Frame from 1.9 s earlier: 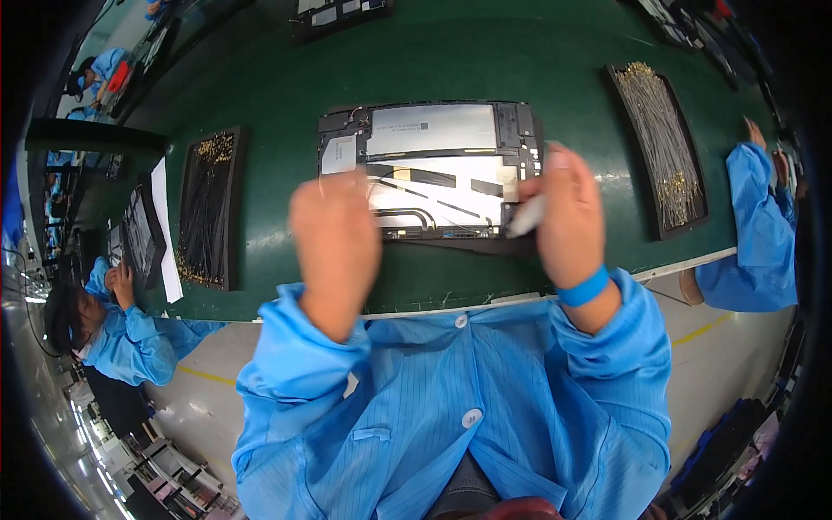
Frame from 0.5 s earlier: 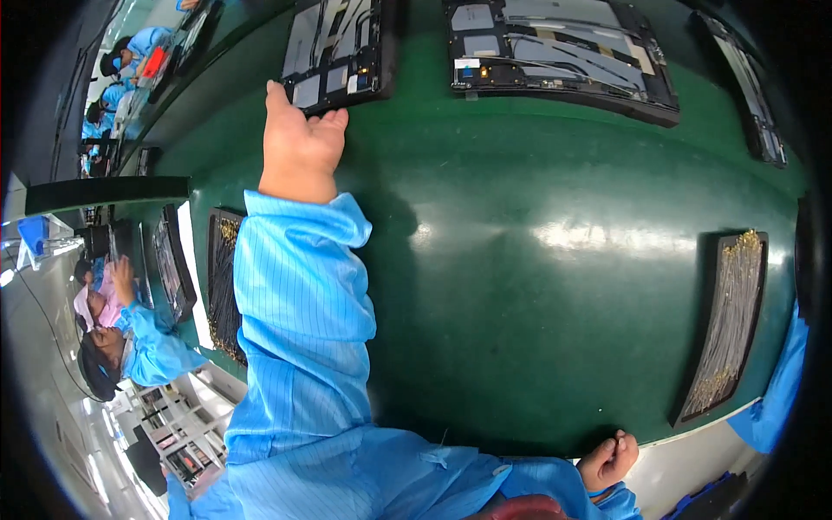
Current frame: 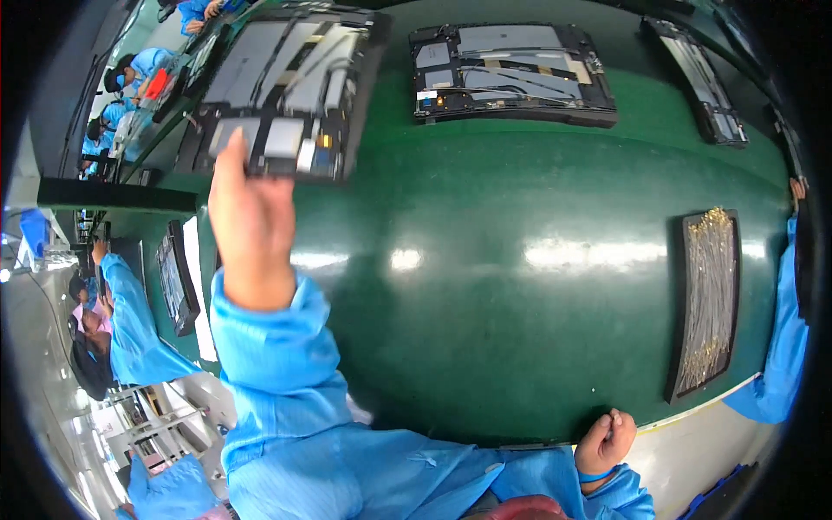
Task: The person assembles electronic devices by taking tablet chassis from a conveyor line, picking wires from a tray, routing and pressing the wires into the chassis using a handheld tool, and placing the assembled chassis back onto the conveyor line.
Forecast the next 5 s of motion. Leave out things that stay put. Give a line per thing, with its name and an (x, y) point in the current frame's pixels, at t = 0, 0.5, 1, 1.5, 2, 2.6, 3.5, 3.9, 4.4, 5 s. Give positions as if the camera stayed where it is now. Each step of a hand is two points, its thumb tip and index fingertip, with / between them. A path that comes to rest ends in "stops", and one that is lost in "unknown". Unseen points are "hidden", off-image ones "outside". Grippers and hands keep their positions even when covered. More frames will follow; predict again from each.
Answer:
open tablet chassis on black foam carrier: (289, 91) (505, 353) stops
white-wrapped pressing tool: hidden hidden hidden (586, 424) (549, 428) (501, 430) (501, 402) (501, 391) (499, 392) (489, 399)
thin black wire with gold ends: hidden hidden (245, 259) (331, 324) (442, 432) (369, 407) (369, 387) (378, 392) (375, 349) (447, 398)
left hand: (231, 137)/(253, 120) (391, 311)/(380, 295) (239, 282)/(239, 280) (304, 359)/(294, 358) (421, 433)/(424, 427) (448, 411)/(457, 403) (449, 421)/(460, 407) (437, 421)/(440, 412) (386, 375)/(392, 358) (438, 411)/(450, 400)
right hand: (605, 423)/(620, 411) (617, 400)/(631, 390) (632, 391)/(644, 378) (610, 400)/(620, 363) (453, 441)/(447, 439) (533, 421)/(542, 381) (476, 421)/(477, 408) (516, 378)/(514, 350) (523, 382)/(524, 343) (512, 373)/(505, 338)

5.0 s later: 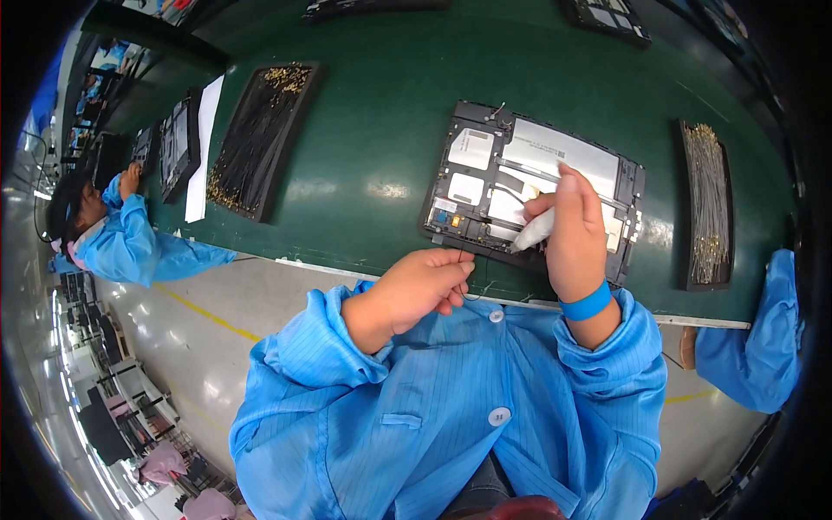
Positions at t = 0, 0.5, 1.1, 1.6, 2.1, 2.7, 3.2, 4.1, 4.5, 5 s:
white-wrapped pressing tool: (534, 230) hidden hidden (688, 339) (584, 329) (608, 277) (600, 270) (597, 270) (594, 270) (617, 266)
thin black wire with gold ends: (474, 257) (468, 200) (509, 158) stops
thin grey wire with gold ends: hidden hidden (706, 239) (718, 295) (561, 284) (536, 263) (536, 262) (536, 264) (539, 261) (524, 212)
left hand: (468, 265)/(474, 265) (423, 238)/(443, 257) (405, 222)/(446, 256) (481, 336)/(498, 298) (544, 296)/(558, 284) (512, 272)/(529, 257) (511, 271)/(527, 257) (515, 272)/(529, 258) (513, 271)/(530, 257) (461, 200)/(467, 188)
right hand: (564, 183)/(549, 167) (494, 185)/(486, 187) (712, 261)/(704, 264) (714, 312)/(708, 303) (581, 288)/(566, 294) (646, 262)/(644, 240) (627, 265)/(629, 243) (624, 260)/(622, 243) (619, 260)/(620, 248) (657, 232)/(644, 220)

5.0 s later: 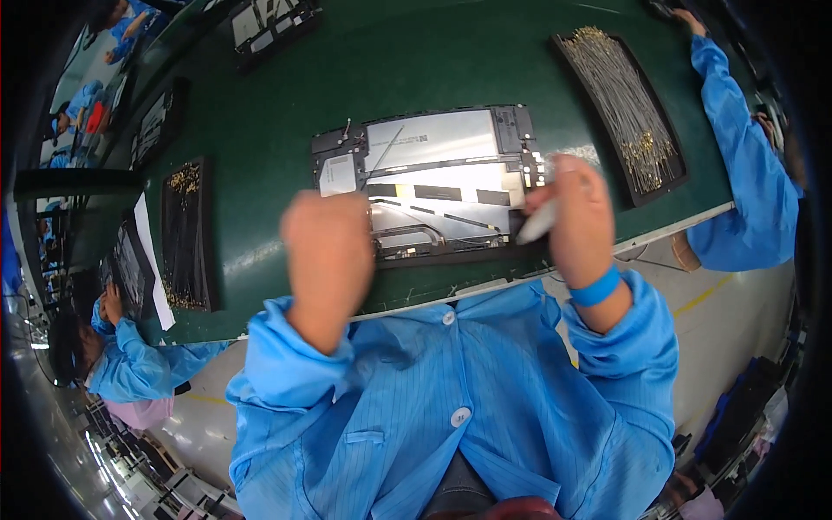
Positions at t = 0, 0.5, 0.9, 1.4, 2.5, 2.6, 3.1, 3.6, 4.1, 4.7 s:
open tablet chassis on black foam carrier: (426, 185) (410, 176) outside stops
open tablet chassis on black foam carrier: (273, 23) (273, 23) (273, 23) (232, 38) (391, 171) stops
white-wrapped pressing tool: (537, 222) (553, 270) (486, 20) (461, 122) (418, 286) (427, 274) (422, 276) (438, 305) (416, 265) (394, 224)
thin black wire with gold ends: (373, 169) (345, 146) hidden hidden hidden hidden hidden hidden hidden hidden
thin grey wire with gold ends: (422, 211) (400, 196) hidden hidden hidden hidden hidden hidden hidden hidden
thin black wire with gold ends: hidden hidden hidden hidden (193, 217) (190, 212) (203, 202) (325, 271) (394, 293) (287, 285)
left hand: (355, 228)/(357, 214) (285, 176)/(307, 187) (246, 81)/(261, 88) (211, 67)/(219, 66) (196, 226)/(200, 233) (191, 223)/(196, 228) (197, 223)/(197, 228) (298, 292)/(287, 283) (382, 304)/(381, 288) (367, 255)/(363, 238)
right hand: (564, 165)/(550, 158) (526, 199)/(516, 232) outside (439, 135)/(443, 101) (397, 302)/(390, 280) (405, 290)/(400, 268) (381, 235)/(383, 232) (374, 257)/(365, 247) (406, 288)/(404, 293) (407, 186)/(401, 159)

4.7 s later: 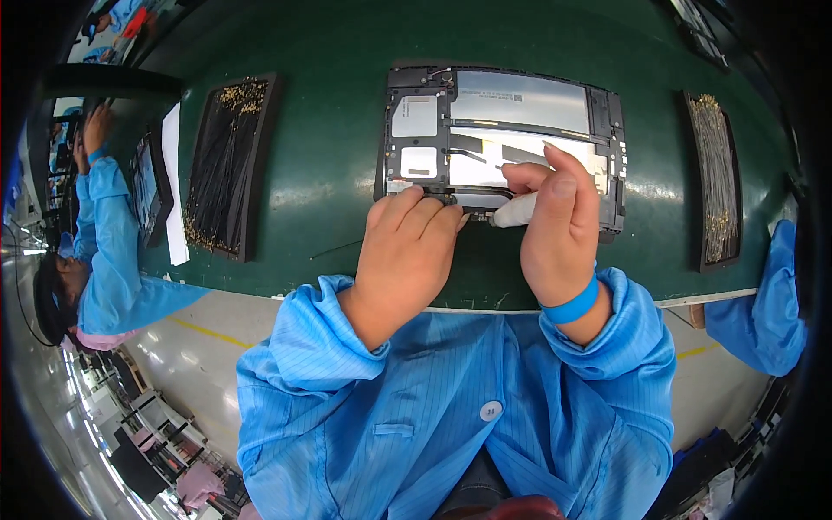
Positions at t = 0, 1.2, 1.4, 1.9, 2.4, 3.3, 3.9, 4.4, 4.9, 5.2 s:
white-wrapped pressing tool: (516, 211) (496, 188) (501, 189) (499, 216) (516, 222) hidden hidden hidden hidden (599, 318)
thin black wire with gold ends: (361, 240) (378, 238) (355, 202) (452, 226) (450, 223) (473, 115) stops
thin grey wire with gold ends: hidden hidden hidden hidden hidden hidden hidden (717, 226) (656, 291) (474, 243)
left hand: (454, 229)/(457, 210) (432, 248)/(432, 237) (354, 191)/(368, 191) (444, 231)/(451, 232) (439, 229)/(447, 235) (368, 213)/(399, 217) (391, 216)/(406, 218) (394, 213)/(407, 217) (517, 310)/(531, 270) (531, 273)/(542, 259)
right hand: (551, 180)/(538, 146) (516, 137)/(498, 141) (530, 129)/(510, 128) (479, 142)/(469, 135) (443, 170)/(439, 153) (717, 212)/(720, 212) (723, 214)/(722, 216) (719, 256)/(711, 258) (679, 309)/(671, 299) (584, 267)/(564, 260)

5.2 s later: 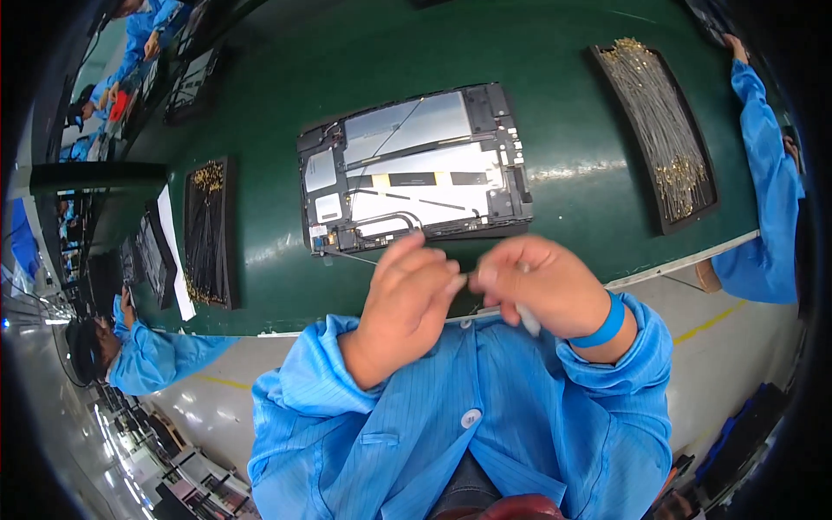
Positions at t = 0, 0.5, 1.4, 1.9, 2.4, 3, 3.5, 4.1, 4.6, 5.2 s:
open tablet chassis on black foam carrier: (413, 169) (413, 169) (413, 169) (413, 169) (391, 163) (260, 96) (195, 87) stops
open tablet chassis on black foam carrier: outside outside outside outside outside outside outside (351, 58) (413, 168) (413, 168)
white-wrapped pressing tool: (525, 313) (507, 213) (493, 217) (491, 201) (505, 246) (446, 254) (435, 249) (408, 298) (397, 317) (417, 301)
thin black wire with gold ends: (372, 156) (372, 156) (372, 156) (372, 156) (338, 135) hidden hidden hidden hidden hidden
thin grey wire with gold ends: (383, 265) (364, 223) (361, 226) (429, 197) (345, 183) hidden hidden hidden hidden hidden
thin black wire with gold ends: hidden hidden hidden hidden hidden hidden hidden hidden (207, 212) (285, 220)
left hand: (455, 282)/(456, 267) (444, 237)/(444, 226) (445, 239)/(444, 226) (404, 225)/(407, 202) (273, 205)/(300, 192) (216, 119)/(229, 112) (293, 19)/(306, 24) (262, 97)/(292, 90) (210, 212)/(209, 214) (264, 226)/(258, 225)
right hand: (490, 266)/(479, 264) (545, 183)/(545, 151) (516, 201)/(521, 173) (503, 157)/(496, 146) (465, 182)/(468, 206) (424, 204)/(422, 201) (420, 237)/(408, 203) (394, 308)/(375, 273) (380, 325)/(372, 305) (371, 264)/(370, 255)

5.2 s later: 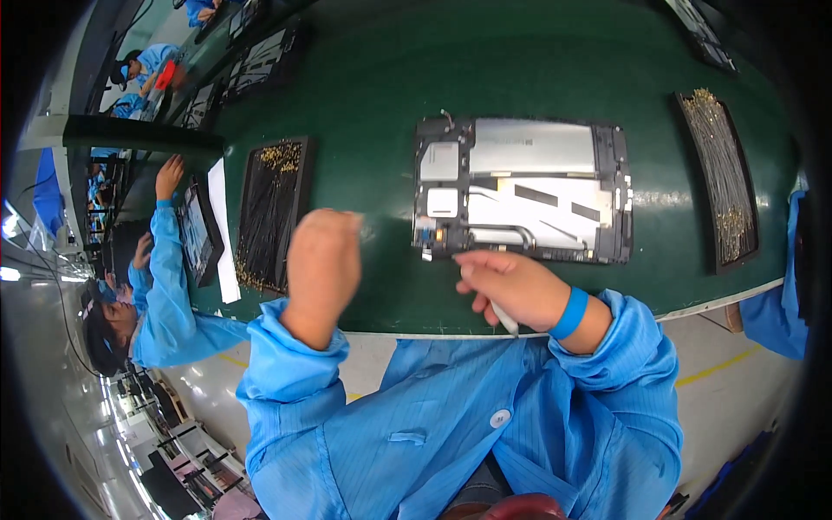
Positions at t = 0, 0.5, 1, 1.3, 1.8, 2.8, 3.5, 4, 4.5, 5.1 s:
white-wrapped pressing tool: (504, 316) (530, 309) (537, 293) (532, 256) (511, 236) (501, 230) (506, 229) (501, 233) (506, 224) (511, 215)
thin black wire with gold ends: (377, 218) (451, 257) (387, 270) (392, 266) (389, 266) (389, 270) (389, 269) (389, 270) (390, 272) (417, 245)
left hand: (352, 222)/(346, 220) (417, 274)/(424, 262) (470, 263)/(474, 250) (469, 257)/(473, 242) (469, 258)/(473, 241) (469, 255)/(471, 241) (469, 254)/(469, 242) (469, 256)/(469, 242) (470, 259)/(471, 243) (417, 252)/(420, 243)
right hand: (467, 275)/(457, 264) (495, 255)/(484, 256) (516, 239)/(504, 231) (539, 196)/(530, 173) (536, 213)/(536, 188) (508, 196)/(505, 186) (517, 197)/(516, 181) (511, 202)/(509, 188) (469, 219)/(477, 207) (528, 164)/(517, 155)

